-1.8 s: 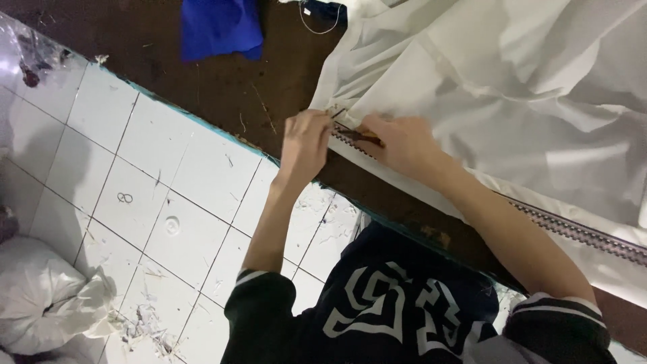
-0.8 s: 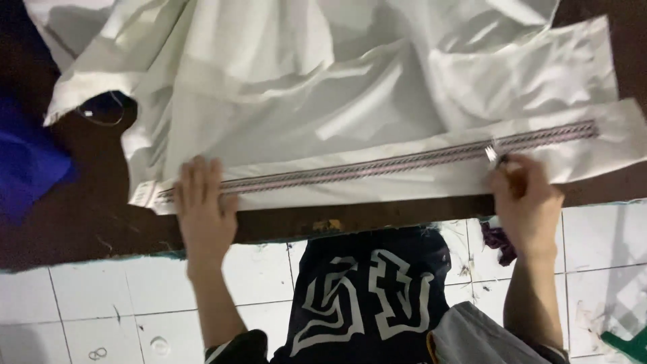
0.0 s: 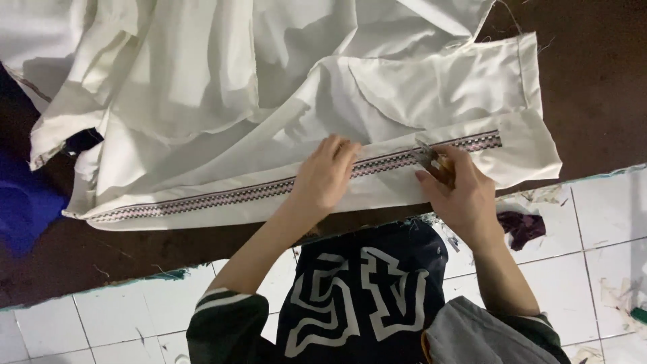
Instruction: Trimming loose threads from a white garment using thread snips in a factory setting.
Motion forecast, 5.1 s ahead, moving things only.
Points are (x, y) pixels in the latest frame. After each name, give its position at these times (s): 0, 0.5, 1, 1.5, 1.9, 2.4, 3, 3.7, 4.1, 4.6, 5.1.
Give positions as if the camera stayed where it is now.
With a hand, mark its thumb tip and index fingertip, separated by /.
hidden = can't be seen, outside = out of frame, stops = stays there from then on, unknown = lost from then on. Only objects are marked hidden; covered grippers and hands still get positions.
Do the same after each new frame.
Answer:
thread snips with orange handle: (435, 163) (387, 176) (390, 174) (403, 169) (391, 182) (400, 175) (379, 183) (399, 172) (378, 179) (403, 165) (413, 160)
left hand: (352, 158)/(357, 151) (360, 147)/(356, 147) (353, 156)/(346, 157) (350, 165)/(349, 167) (346, 158)/(346, 161) (350, 159)/(350, 165) (351, 157)/(349, 162) (345, 157)/(344, 162) (338, 155)/(339, 160) (191, 169)/(213, 159) unknown
right hand: (421, 172)/(440, 149) (385, 185)/(392, 169) (387, 183)/(395, 171) (395, 182)/(408, 163) (389, 195)/(400, 178) (396, 188)/(410, 170) (381, 192)/(387, 180) (393, 184)/(404, 168) (379, 188)/(383, 173) (393, 174)/(403, 155) (409, 168)/(412, 153)

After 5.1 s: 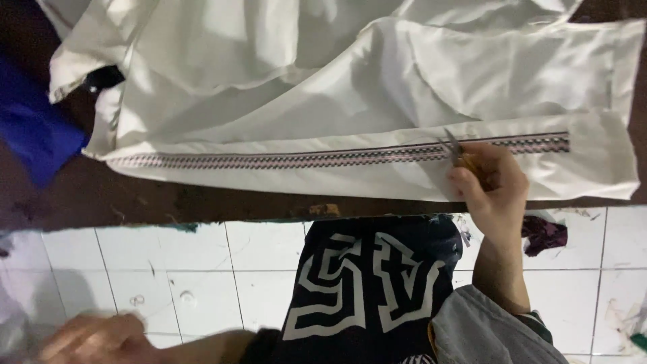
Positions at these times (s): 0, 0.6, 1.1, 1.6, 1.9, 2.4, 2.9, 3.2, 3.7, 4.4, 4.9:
thread snips with orange handle: (464, 159) (465, 161) (426, 184) (393, 179) (411, 176) (404, 185) (380, 182) (421, 175) (487, 172) (536, 170) (526, 162)
right hand: (457, 166)/(465, 150) (469, 171)/(472, 155) (431, 196)/(442, 176) (394, 184)/(401, 176) (410, 187)/(418, 171) (407, 193)/(411, 179) (379, 186)/(384, 178) (421, 188)/(427, 174) (473, 185)/(496, 167) (522, 176)/(548, 168) (512, 162)/(539, 155)

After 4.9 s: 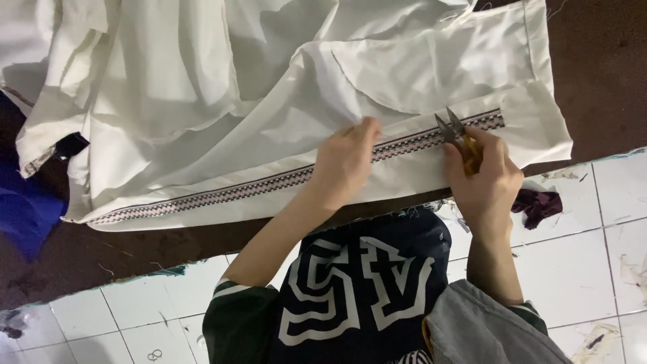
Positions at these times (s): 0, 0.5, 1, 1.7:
thread snips with orange handle: (460, 140) (459, 138) (368, 178) (529, 153)
left hand: (369, 141)/(374, 137) (303, 135)/(308, 141) (301, 149)/(307, 150) (472, 251)/(477, 239)
right hand: (448, 143)/(469, 131) (443, 142)/(468, 129) (366, 184)/(371, 170) (511, 156)/(536, 142)

